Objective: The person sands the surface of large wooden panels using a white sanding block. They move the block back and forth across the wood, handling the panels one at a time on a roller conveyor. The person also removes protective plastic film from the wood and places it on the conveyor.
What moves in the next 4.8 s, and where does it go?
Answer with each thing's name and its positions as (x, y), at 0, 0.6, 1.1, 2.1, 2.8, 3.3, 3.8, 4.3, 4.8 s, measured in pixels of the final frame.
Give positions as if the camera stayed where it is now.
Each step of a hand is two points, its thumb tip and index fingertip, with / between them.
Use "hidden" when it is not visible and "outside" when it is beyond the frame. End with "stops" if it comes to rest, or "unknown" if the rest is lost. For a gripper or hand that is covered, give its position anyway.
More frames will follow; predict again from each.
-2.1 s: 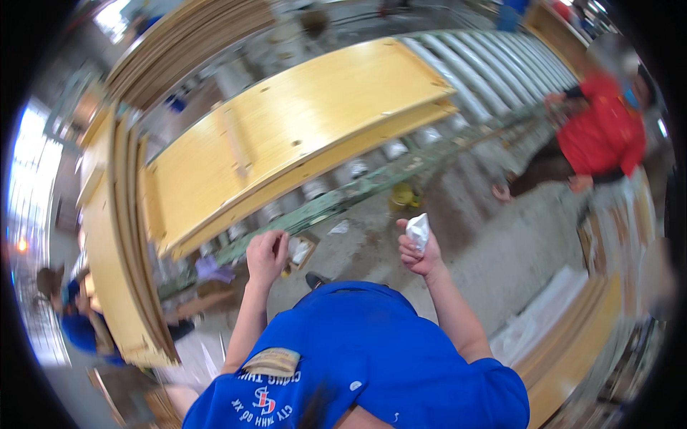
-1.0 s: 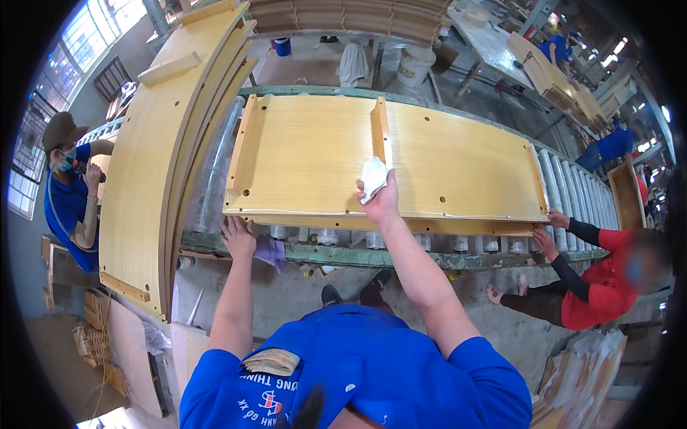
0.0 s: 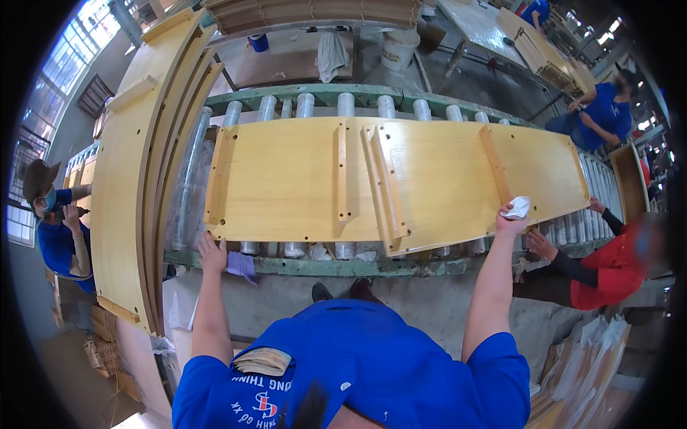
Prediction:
small white pouch: (517, 208) (483, 285) (451, 276) (500, 253) (530, 266) (536, 293) (540, 277) (523, 239) (485, 248)
long wooden panel with cleats: (497, 178) (495, 180) (495, 180) (526, 178) (563, 179) (574, 184) (585, 191) stops
left hand: (225, 236)/(205, 227) (248, 240)/(236, 225) (363, 198)/(358, 178) (419, 176)/(432, 182) (497, 172)/(502, 186) (528, 180)/(532, 191) (534, 167)/(533, 174) (348, 224)/(342, 231) (240, 265)/(228, 270)
right hand: (532, 215)/(521, 195) (495, 283)/(488, 267) (469, 272)/(450, 259) (516, 251)/(503, 241) (540, 263)/(535, 254) (544, 294)/(541, 281) (548, 275)/(543, 266) (527, 231)/(518, 229) (497, 237)/(479, 238)

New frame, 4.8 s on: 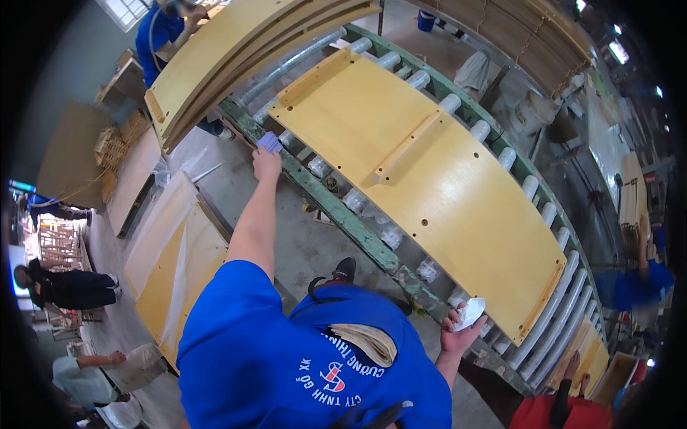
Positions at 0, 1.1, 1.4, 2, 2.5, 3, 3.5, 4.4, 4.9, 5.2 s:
small white pouch: (469, 313) (467, 344) (460, 353) (532, 324) (549, 269) (548, 260) (538, 280) (508, 330) (544, 289) (549, 265)
left hand: (276, 150)/(265, 146) (389, 161)/(390, 135) (376, 149)/(376, 124) (491, 266)/(503, 254) (490, 270)/(502, 257) unknown
right hand: (487, 314)/(473, 299) (478, 343)/(474, 328) (473, 357)/(471, 341) (534, 321)/(533, 315) (554, 267)/(549, 267) (549, 258)/(546, 261) (536, 280)/(539, 281) (510, 329)/(508, 330) (549, 287)/(545, 285) (553, 262)/(549, 263)

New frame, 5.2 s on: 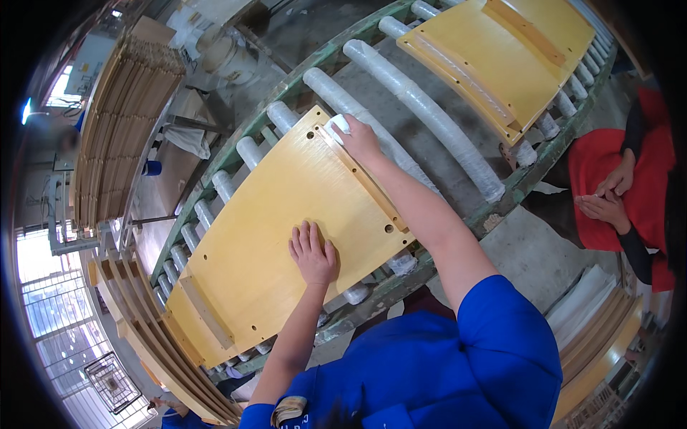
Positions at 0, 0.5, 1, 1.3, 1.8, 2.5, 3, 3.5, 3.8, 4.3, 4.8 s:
small white pouch: (339, 127) (346, 135) (339, 109) (329, 105) (333, 105) (379, 150) (380, 153) (409, 186) (430, 214) (429, 217) (463, 285)
right hand: (332, 124)/(340, 121) (340, 135)/(350, 131) (332, 101)/(341, 105) (320, 101)/(334, 101) (325, 103)/(339, 103) (370, 146)/(381, 144) (372, 150)/(384, 148) (402, 184)/(411, 182) (424, 210)/(431, 208) (421, 217)/(432, 214) (479, 271)/(459, 274)

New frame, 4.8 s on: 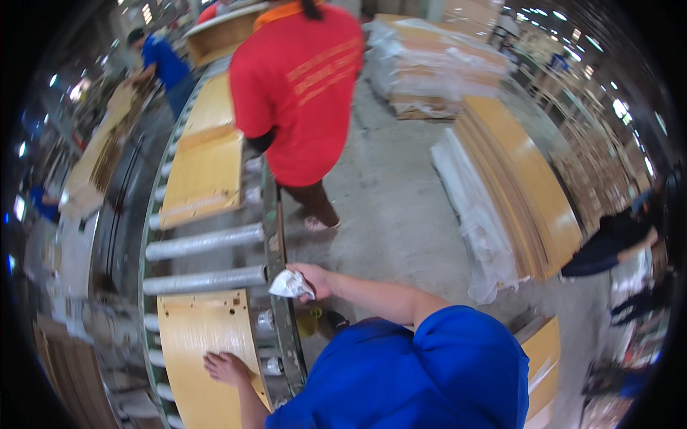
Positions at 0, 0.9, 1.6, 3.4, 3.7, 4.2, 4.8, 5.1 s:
small white pouch: (290, 284) (446, 234) (524, 206) (498, 107) stops
left hand: (217, 355)/(203, 354) (379, 305)/(378, 308) (409, 215)/(408, 217) (411, 92)/(410, 95) (409, 103)/(407, 106) stops
right hand: (284, 268)/(277, 283) (456, 239)/(443, 230) (530, 206)/(522, 198) (499, 104)/(499, 107) stops

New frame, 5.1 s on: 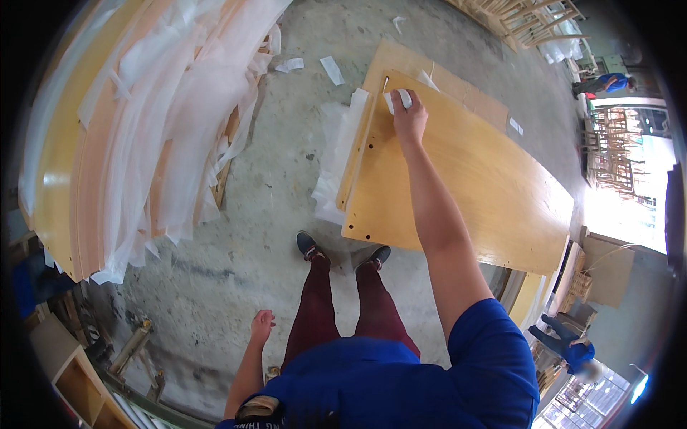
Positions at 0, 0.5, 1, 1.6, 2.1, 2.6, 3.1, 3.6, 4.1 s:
small white pouch: (398, 101) (388, 158) (388, 155) (383, 180) (372, 221) (369, 220) (366, 223) (381, 219) (392, 222)
left hand: (271, 308)/(273, 307) (275, 303)/(277, 303) (276, 302)/(278, 302) (289, 306)/(291, 305) (312, 317)/(314, 315) (322, 320)/(323, 316) (327, 324)/(328, 320) (337, 342)/(338, 339) (337, 349)/(337, 345)
right hand: (394, 90)/(400, 91) (383, 149)/(389, 147) (385, 145)/(390, 146) (377, 173)/(381, 170) (364, 220)/(367, 213) (361, 220)/(364, 213) (357, 223)/(359, 212) (374, 219)/(376, 210) (385, 222)/(386, 213)

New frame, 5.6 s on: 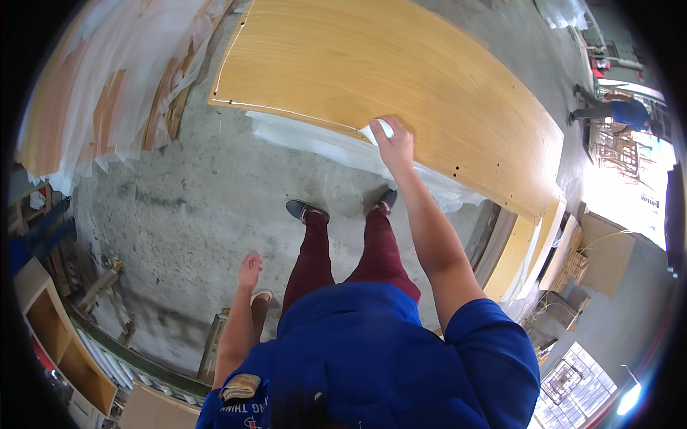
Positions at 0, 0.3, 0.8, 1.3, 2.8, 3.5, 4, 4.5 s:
small white pouch: (377, 131) (396, 141) (466, 175) (473, 180) (523, 211) (547, 229) (549, 229) (553, 228)
left hand: (259, 256)/(261, 254) (267, 250)/(268, 247) (370, 168)/(370, 160) (440, 121)/(430, 90) (422, 110)/(411, 77) unknown
right hand: (371, 122)/(375, 123) (393, 132)/(394, 132) (467, 167)/(465, 166) (474, 173)/(471, 174) (527, 205)/(522, 206) (551, 222)/(547, 223) (553, 222)/(547, 224) (557, 222)/(553, 223)

